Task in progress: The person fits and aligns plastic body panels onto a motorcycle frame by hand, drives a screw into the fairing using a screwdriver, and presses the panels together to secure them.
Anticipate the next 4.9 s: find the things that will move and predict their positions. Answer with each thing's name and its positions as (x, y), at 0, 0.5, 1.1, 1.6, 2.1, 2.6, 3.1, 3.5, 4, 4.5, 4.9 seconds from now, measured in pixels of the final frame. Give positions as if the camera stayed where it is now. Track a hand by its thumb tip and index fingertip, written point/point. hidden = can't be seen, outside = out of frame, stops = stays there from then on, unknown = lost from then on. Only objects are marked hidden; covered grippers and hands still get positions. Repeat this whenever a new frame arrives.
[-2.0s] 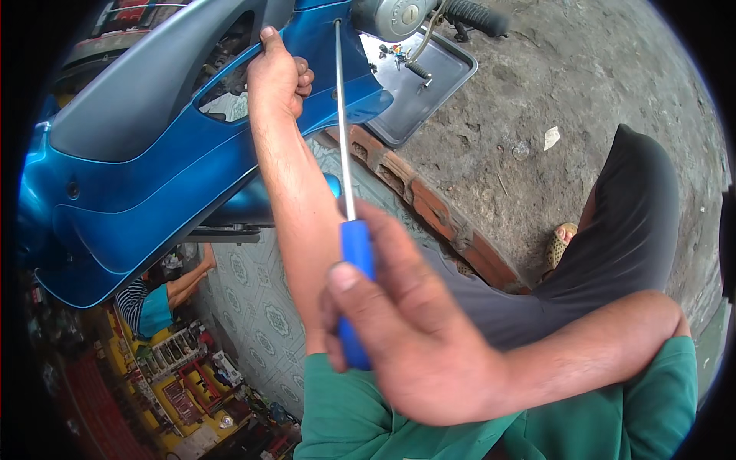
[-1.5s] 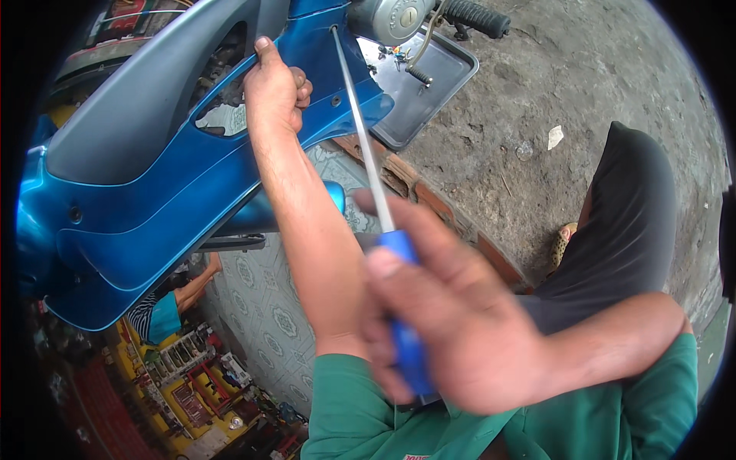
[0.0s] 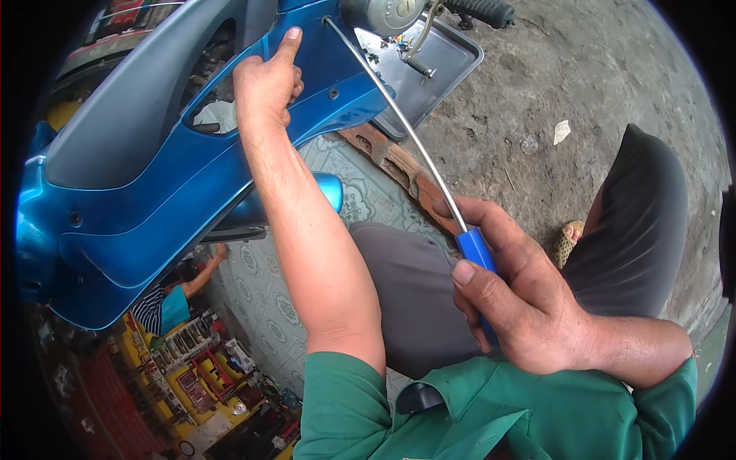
long blue-handled screwdriver: (446, 193) (301, 220) (481, 144) (535, 76) (529, 51) (524, 68) (513, 78) (507, 81) (528, 21) (525, 37) (508, 111)
left hand: (302, 34)/(286, 63) (299, 35)/(289, 66) (300, 31)/(291, 63) (302, 29)/(289, 61) (307, 26)/(271, 66) (308, 36)/(284, 62) (321, 57)/(325, 55) (319, 48)/(333, 41) (272, 50)/(260, 60) (276, 50)/(268, 61) (258, 61)/(269, 66)
right hand: (456, 265)/(442, 214) (270, 298)/(284, 241) (502, 181)/(440, 173) (583, 114)/(538, 107) (590, 103)/(561, 77) (584, 115)/(556, 60) (572, 138)/(545, 100) (563, 130)/(540, 87) (573, 33)/(550, 26) (603, 93)/(573, 55) (566, 204)/(544, 155)

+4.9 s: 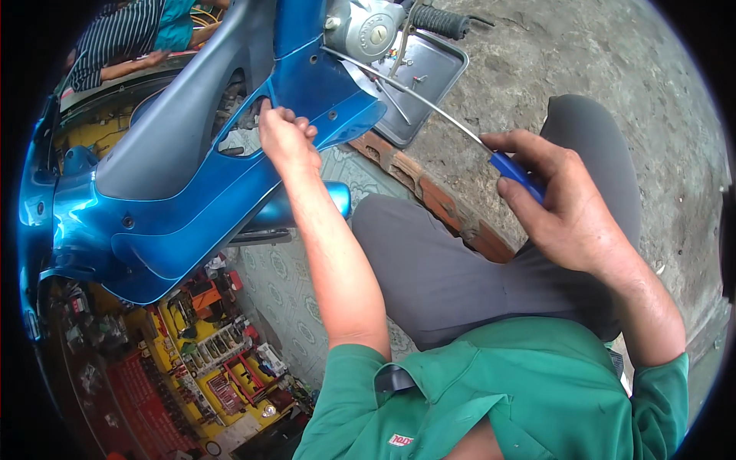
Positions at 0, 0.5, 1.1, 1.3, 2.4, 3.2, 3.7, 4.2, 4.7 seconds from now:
long blue-handled screwdriver: (449, 117) (431, 139) (369, 175) (398, 154) (466, 51) (451, 72) (460, 89) (449, 112) (452, 169)
left hand: (267, 97)/(277, 98) (272, 74)/(285, 94) (277, 76)/(289, 103) (281, 72)/(294, 101) (302, 67)/(299, 93) (314, 72)/(290, 96) (318, 68)/(292, 92) (318, 69)/(292, 89) (305, 83)/(288, 96)
right hand: (510, 186)/(488, 147) (478, 207)/(461, 172) (386, 257)/(382, 215) (431, 225)/(420, 176) (536, 73)/(519, 53) (521, 103)/(500, 85) (541, 147)/(525, 103) (522, 174)/(497, 133) (522, 241)/(502, 197)

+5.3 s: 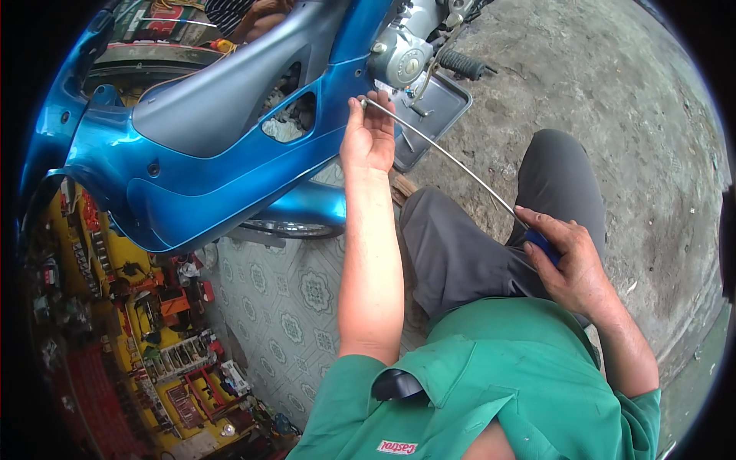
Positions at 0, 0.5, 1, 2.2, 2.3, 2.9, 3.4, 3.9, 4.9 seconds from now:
long blue-handled screwdriver: (474, 176) (489, 169) (451, 147) (455, 133) (458, 132) (451, 133) (454, 127) (457, 119) (453, 129)
small silver screw: (363, 102) (377, 98) (365, 77) (359, 71) (358, 73) (351, 73) stops
left hand: (349, 102)/(361, 99) (362, 90)/(377, 93) (354, 79)/(369, 74) (381, 80)/(390, 79) (381, 79)/(390, 79) (413, 95)/(425, 99) (444, 106)/(455, 111) (452, 106)/(456, 115) (323, 83)/(328, 85)
right hand: (534, 246)/(520, 210) (552, 242)/(539, 207) (491, 200)/(483, 173) (514, 194)/(514, 164) (522, 196)/(528, 170) (528, 197)/(526, 184) (535, 194)/(534, 180) (536, 185)/(538, 166) (521, 179)/(514, 171)

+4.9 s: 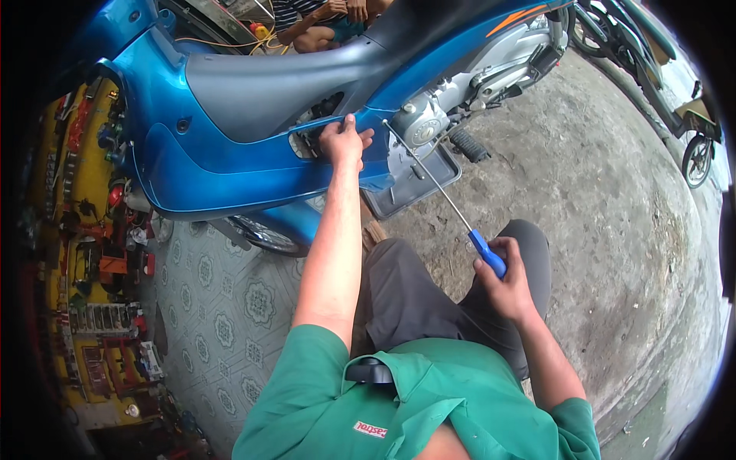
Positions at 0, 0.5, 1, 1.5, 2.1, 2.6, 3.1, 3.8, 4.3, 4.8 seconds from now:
long blue-handled screwdriver: (447, 198) (451, 191) (454, 190) (456, 194) (457, 189) (453, 189) (456, 193) (447, 202) (444, 204) (547, 259)
left hand: (350, 115)/(352, 118) (357, 112)/(358, 116) (368, 114)/(355, 120) (367, 117)/(355, 120) (366, 115)/(357, 120) (365, 118)/(358, 124) (365, 117)/(358, 129) (367, 114)/(359, 130) (369, 114)/(356, 124) (369, 136)/(343, 119)
right hand: (489, 252)/(485, 245) (493, 251)/(493, 241) (488, 253)/(497, 243) (504, 247)/(506, 244) (507, 247)/(514, 241) (499, 246)/(508, 238) (500, 241)/(503, 228) (481, 254)/(485, 244) (470, 261)/(467, 254) (555, 296)/(562, 287)

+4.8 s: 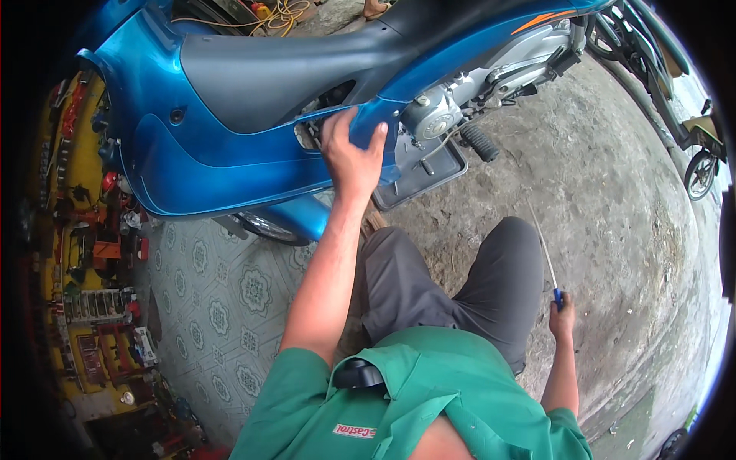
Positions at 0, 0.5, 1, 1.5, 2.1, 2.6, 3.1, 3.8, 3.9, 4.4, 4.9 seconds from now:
long blue-handled screwdriver: (549, 260) (530, 240) (508, 218) stops
blue plastic leg-shield fairing: (265, 162) (258, 164) (256, 164) (259, 166) (262, 159) (274, 156) (277, 152) (301, 145) stops
left hand: (382, 129)/(355, 110) (383, 122)/(355, 97) (376, 114)/(346, 86) (370, 108)/(336, 89) (371, 110)/(330, 91) (377, 108)/(339, 89) (378, 110)/(336, 91) (394, 101)/(372, 52) (392, 94)/(383, 31) (382, 101)/(391, 27) (384, 100)/(398, 27)
right hand: (555, 298)/(562, 289) (472, 138)/(477, 133) (413, 123)/(422, 117) (401, 113)/(411, 78) (405, 109)/(401, 64) (407, 110)/(408, 63) (395, 112)/(404, 67) (435, 120)/(456, 97) (443, 117)/(467, 98) (508, 110)/(524, 88) (453, 90)/(465, 69)

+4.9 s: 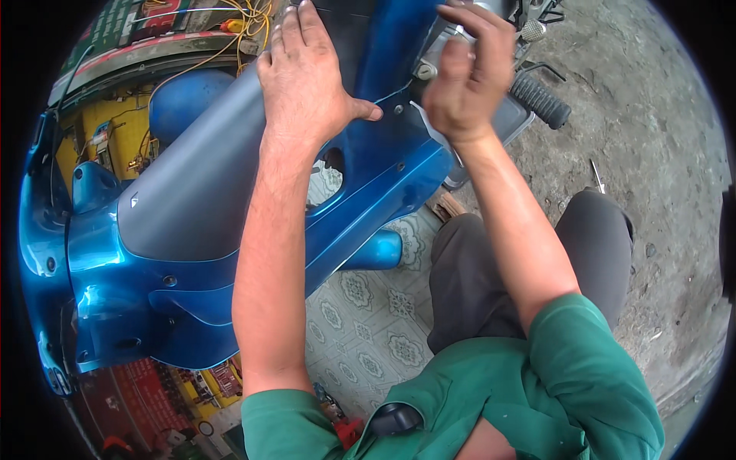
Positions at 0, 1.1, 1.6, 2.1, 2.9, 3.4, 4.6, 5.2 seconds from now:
blue plastic leg-shield fairing: (311, 225) (328, 216) (261, 256) (260, 256) (260, 256) (276, 244) (279, 247) (271, 240)
left hand: (375, 96)/(311, 0) (377, 91)/outside (376, 80)/outside unknown
right hand: (451, 56)/(454, 4) (413, 88)/(467, 46) (414, 62)/(501, 68) (437, 74)/(504, 37) (442, 81)/(490, 45) (437, 95)/(432, 72) (432, 52)/(422, 10) (471, 147)/(472, 121)

